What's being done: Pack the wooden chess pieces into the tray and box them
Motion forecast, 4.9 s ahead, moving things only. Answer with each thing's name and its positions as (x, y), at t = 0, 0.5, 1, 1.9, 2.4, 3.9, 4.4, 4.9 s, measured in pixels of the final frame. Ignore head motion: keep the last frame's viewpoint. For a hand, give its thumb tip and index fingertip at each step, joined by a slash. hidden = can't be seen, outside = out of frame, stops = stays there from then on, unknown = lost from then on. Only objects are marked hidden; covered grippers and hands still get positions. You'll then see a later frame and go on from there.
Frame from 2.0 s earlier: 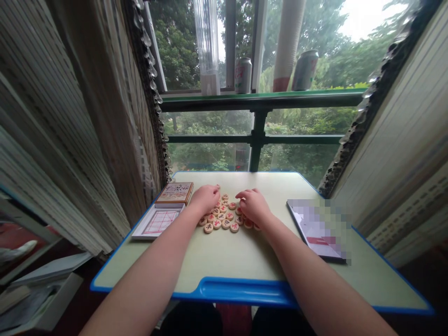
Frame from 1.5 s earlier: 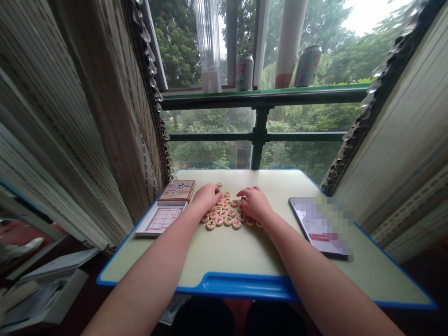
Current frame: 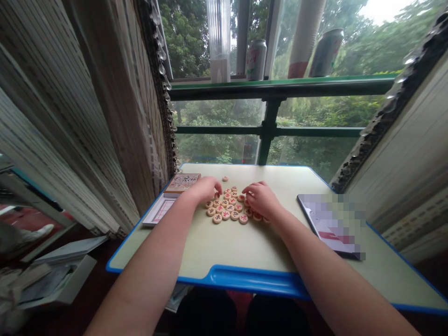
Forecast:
left hand: (211, 194)/(221, 195) (211, 191)/(219, 190) (233, 189)/(234, 190) (224, 193)/(235, 191) (218, 187)/(228, 190) (234, 196)/(242, 197) (234, 197)/(241, 202) (223, 178)/(234, 175)
right hand: (249, 194)/(242, 195) (264, 185)/(257, 184) (269, 196)/(263, 190) (267, 229)/(274, 227) (267, 224)/(267, 219) (261, 201)/(256, 201) (257, 198)/(258, 198) (255, 195)/(258, 196)

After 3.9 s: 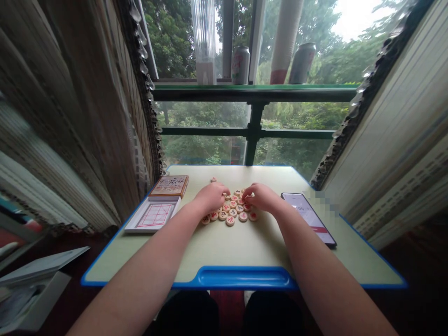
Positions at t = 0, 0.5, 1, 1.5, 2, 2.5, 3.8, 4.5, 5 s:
white box tray with red grid sheet: (153, 216) (153, 216) (153, 216) (153, 216) (153, 216) (160, 222) (193, 253) stops
wooden chess piece with red elephant character: hidden hidden hidden hidden (223, 203) (218, 184) (200, 220) (200, 220) (211, 230)
left hand: (222, 194)/(230, 196) (222, 196)/(229, 200) (210, 177)/(221, 174) (200, 186)/(204, 183) (174, 191)/(181, 192) (157, 201)/(154, 200) (166, 221)/(170, 223) (167, 221)/(171, 223) (167, 217)/(172, 222)
right hand: (248, 199)/(243, 199) (244, 196)/(246, 196) (242, 193)/(245, 194) (232, 192)/(237, 194) (222, 199)/(228, 201) (219, 177)/(221, 183) (196, 223)/(198, 221) (196, 223)/(198, 220) (203, 213)/(198, 213)

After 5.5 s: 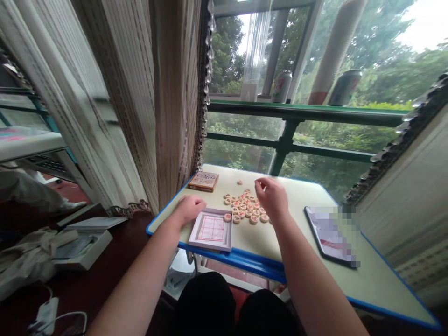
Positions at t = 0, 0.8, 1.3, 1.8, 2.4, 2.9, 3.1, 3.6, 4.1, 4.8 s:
left hand: (205, 204)/(205, 209) (219, 211)/(216, 218) (238, 176)/(236, 176) (244, 193)/(244, 194) (241, 197)/(242, 201) (229, 194)/(238, 194) (230, 195)/(239, 198) (232, 196)/(243, 200) (234, 195)/(242, 199) (230, 193)/(239, 195)
right hand: (257, 183)/(253, 186) (284, 189)/(280, 192) (279, 197)/(275, 200) (275, 201)/(269, 202) (275, 208)/(268, 209) (265, 206)/(263, 205) (264, 205)/(263, 205) (270, 198)/(269, 196) (291, 183)/(286, 194) (279, 206)/(280, 206)

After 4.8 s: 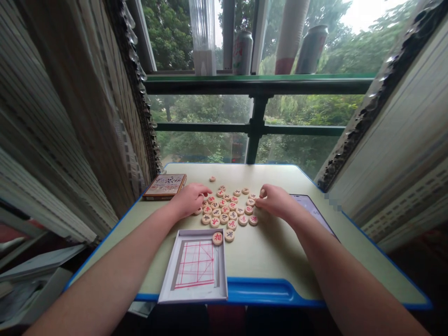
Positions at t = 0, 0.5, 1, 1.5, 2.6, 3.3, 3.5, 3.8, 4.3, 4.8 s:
wooden chess piece with red character: hidden hidden hidden hidden hidden hidden (211, 188) (228, 199) (228, 201) (224, 199)
left hand: (200, 195)/(212, 195) (200, 196)/(214, 196) (198, 198)/(211, 199) (201, 194)/(207, 196) (198, 196)/(207, 194) (206, 192)/(206, 189) (216, 192)/(215, 187) (233, 203)/(227, 201) (232, 205)/(227, 201) (225, 201)/(225, 201)
right hand: (259, 200)/(260, 199) (229, 213)/(228, 210) (231, 215)/(229, 213) (230, 205)/(233, 209) (233, 209)/(230, 212) (233, 213)/(230, 216) (233, 210)/(233, 213) (227, 208)/(229, 197) (225, 208)/(228, 199) (226, 208)/(225, 196)

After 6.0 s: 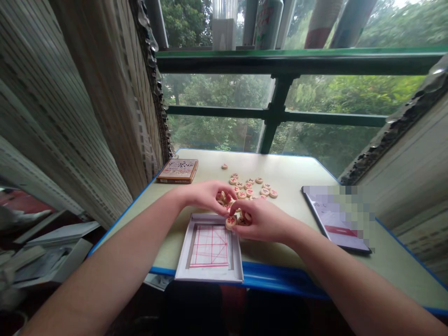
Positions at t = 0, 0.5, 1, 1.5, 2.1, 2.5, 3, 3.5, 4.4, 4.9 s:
left hand: (228, 216)/(237, 204) (228, 216)/(237, 205) (229, 216)/(234, 207) (225, 206)/(226, 203) (227, 229)/(225, 214) (229, 226)/(227, 215) (230, 227)/(235, 216) (228, 230)/(232, 212) (214, 211)/(212, 213) (218, 205)/(216, 206)
right hand: (232, 227)/(232, 220) (233, 226)/(231, 222) (234, 225)/(233, 221) (234, 225)/(234, 222) (244, 217)/(242, 217) (244, 217)/(242, 218) (243, 217)/(234, 216) (244, 214)/(237, 204) (241, 221)/(230, 211) (235, 226)/(225, 217)

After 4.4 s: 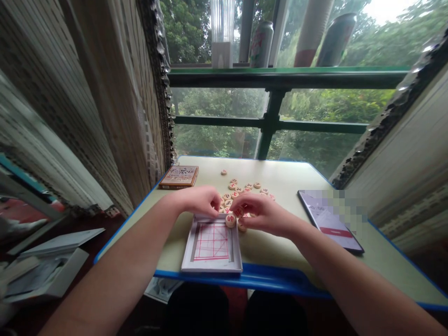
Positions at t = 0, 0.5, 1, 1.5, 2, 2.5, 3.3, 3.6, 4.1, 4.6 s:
wooden chess piece with red elephant character: (230, 220) (230, 219) (223, 238) (219, 239) (224, 235) (227, 232) (230, 229) stops
wooden chess piece with red character: hidden hidden (227, 208) (225, 208) (227, 213) (226, 213) (226, 215) (226, 215) (228, 217) (227, 219)
left hand: (216, 214)/(214, 216) (219, 208)/(218, 210) (221, 209)/(220, 210) (222, 210)/(217, 213) (224, 210)/(218, 212) (225, 211)/(218, 212) (224, 212)/(218, 213) (224, 212)/(219, 213) (227, 221)/(222, 213) (222, 225)/(222, 215)
right hand: (241, 222)/(231, 213) (237, 227)/(227, 219) (227, 244)/(223, 242) (219, 239)/(222, 234) (222, 235)/(225, 237) (226, 234)/(227, 235) (230, 230)/(227, 228) (230, 229)/(228, 227) (235, 213)/(235, 216) (231, 220)/(233, 221)

